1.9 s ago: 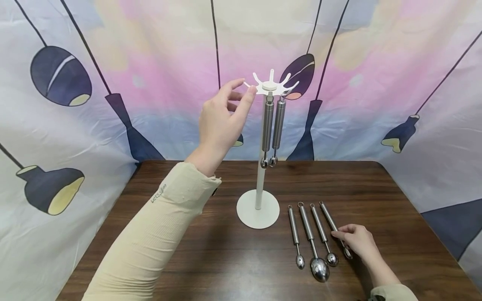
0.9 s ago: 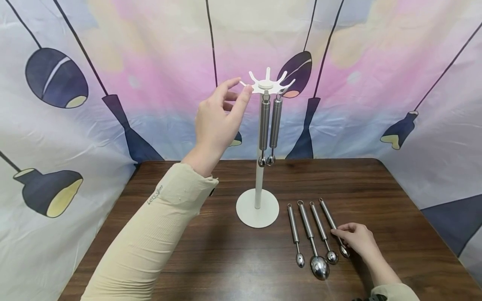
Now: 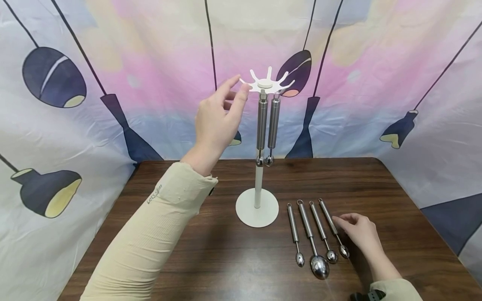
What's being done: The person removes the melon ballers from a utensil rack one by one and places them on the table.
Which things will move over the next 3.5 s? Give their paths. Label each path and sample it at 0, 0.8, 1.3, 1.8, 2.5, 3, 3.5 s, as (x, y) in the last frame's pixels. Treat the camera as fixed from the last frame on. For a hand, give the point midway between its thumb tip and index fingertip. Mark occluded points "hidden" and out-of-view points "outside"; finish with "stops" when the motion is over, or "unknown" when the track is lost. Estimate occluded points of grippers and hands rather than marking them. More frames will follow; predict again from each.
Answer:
steel melon baller with small oval scoop: (273, 129) (273, 129) (273, 129) (273, 129) (272, 130) (278, 127) (293, 138)
right hand: (332, 218) (313, 184) (295, 172) (278, 155) (264, 142) (270, 141) (286, 152)

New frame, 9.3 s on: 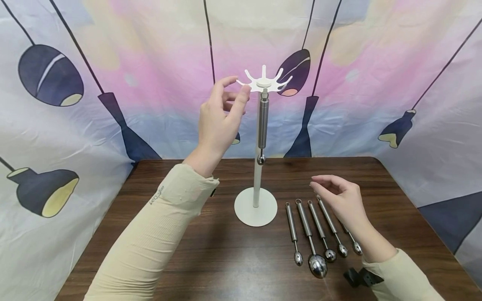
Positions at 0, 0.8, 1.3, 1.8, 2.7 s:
right hand: (308, 182) (284, 162) (268, 151) (254, 140) (260, 146)

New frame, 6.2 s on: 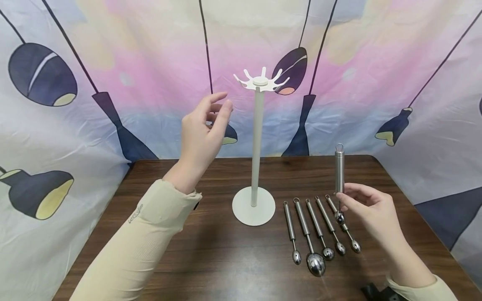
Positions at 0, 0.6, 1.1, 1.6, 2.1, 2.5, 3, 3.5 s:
steel melon baller with small round scoop: (340, 183) (349, 189) (355, 199) (358, 211) (356, 218) stops
left hand: (224, 98) (217, 121) (212, 143) (207, 168) (210, 188) (212, 198) stops
right hand: (333, 192) (344, 197) (353, 205) (355, 214) (353, 220) stops

